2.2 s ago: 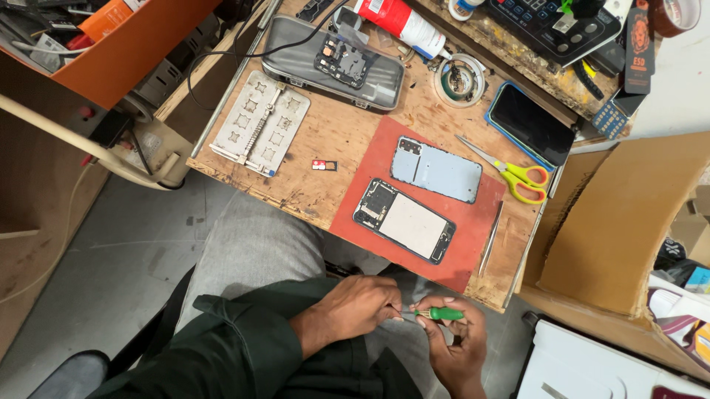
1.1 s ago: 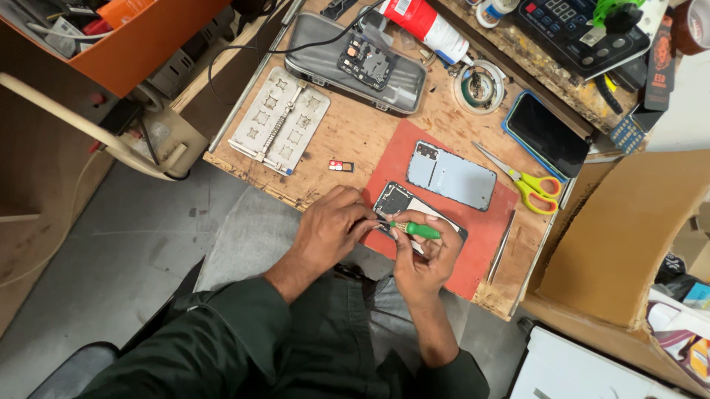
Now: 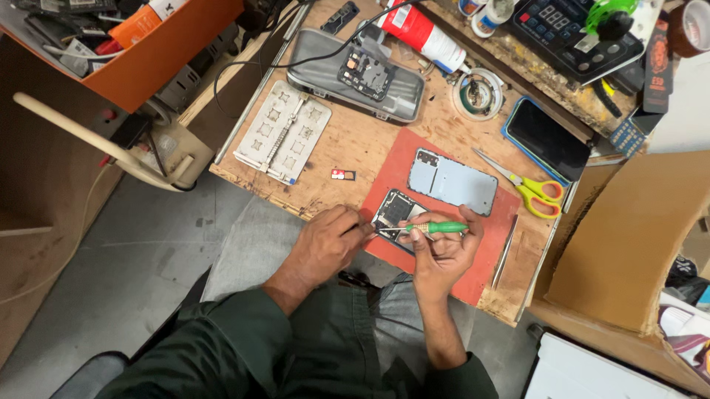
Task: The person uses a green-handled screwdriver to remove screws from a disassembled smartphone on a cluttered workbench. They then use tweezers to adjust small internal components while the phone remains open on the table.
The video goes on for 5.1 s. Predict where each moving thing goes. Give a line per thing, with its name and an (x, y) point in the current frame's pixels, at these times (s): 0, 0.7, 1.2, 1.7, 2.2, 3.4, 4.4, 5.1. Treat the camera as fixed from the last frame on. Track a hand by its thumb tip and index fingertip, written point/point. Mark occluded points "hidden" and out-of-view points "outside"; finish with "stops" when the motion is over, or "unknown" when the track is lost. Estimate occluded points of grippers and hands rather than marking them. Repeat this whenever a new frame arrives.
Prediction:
green-handled screwdriver: (430, 227) (426, 227) (429, 229) (435, 226) (421, 226) (404, 229) (396, 229) (385, 233)
right hand: (415, 226)/(461, 203) (408, 228)/(453, 206) (414, 227)/(457, 206) (420, 225)/(478, 203) (405, 226)/(456, 203) (384, 222)/(403, 207) (389, 221)/(402, 194) (404, 234)/(389, 206)

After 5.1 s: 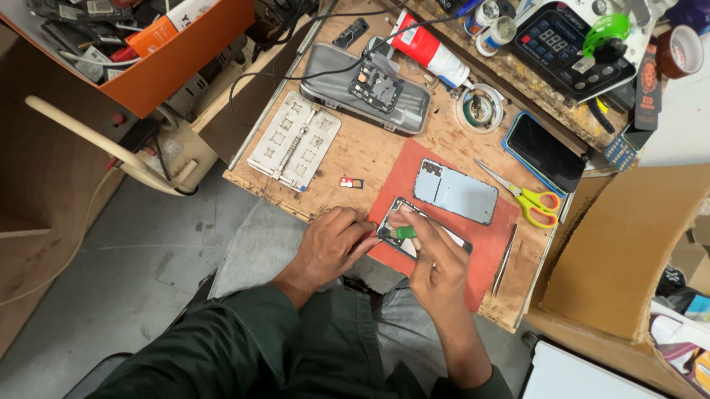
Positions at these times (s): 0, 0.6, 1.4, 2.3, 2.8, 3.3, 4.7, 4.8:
green-handled screwdriver: (401, 233) (400, 232) (409, 236) (526, 264) (522, 274) stops
metal tweezers: (505, 260) (505, 260) (505, 260) (505, 260) (511, 252) (522, 256) (429, 226) (430, 227)
left hand: (377, 241)/(372, 226) (376, 241)/(373, 227) (375, 243)/(377, 228) (376, 233)/(376, 221) (385, 226)/(381, 225) (376, 229)/(376, 227) (363, 267)/(386, 248) (371, 243)/(383, 232)
right hand: (419, 234)/(407, 207) (405, 230)/(399, 207) (403, 238)/(411, 216) (520, 263)/(533, 248) (502, 262)/(510, 254) (517, 267)/(514, 247) (433, 228)/(422, 210) (433, 228)/(423, 210)

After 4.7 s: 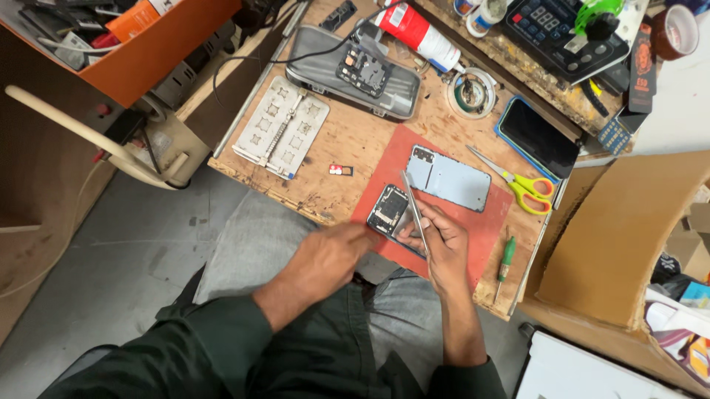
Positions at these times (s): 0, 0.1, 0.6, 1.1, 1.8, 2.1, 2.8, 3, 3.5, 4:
metal tweezers: (416, 214) (417, 215) (423, 210) (425, 207) (548, 253) (532, 238) (438, 200) (436, 203) stops
left hand: (351, 258)/(374, 238) (359, 233)/(370, 221) (364, 222)/(366, 213) (364, 231)/(356, 214) (373, 217)/(370, 207) (376, 208)/(369, 208) (406, 278)/(414, 247) (394, 278)/(413, 239) (400, 272)/(416, 243) (395, 271)/(413, 245)
right hand: (422, 217)/(411, 199) (422, 218)/(413, 199) (428, 220)/(418, 201) (430, 219)/(421, 199) (542, 264)/(551, 244) (508, 241)/(511, 232) (413, 192)/(417, 185) (410, 195)/(413, 186) (402, 204)/(401, 197) (407, 200)/(406, 191)

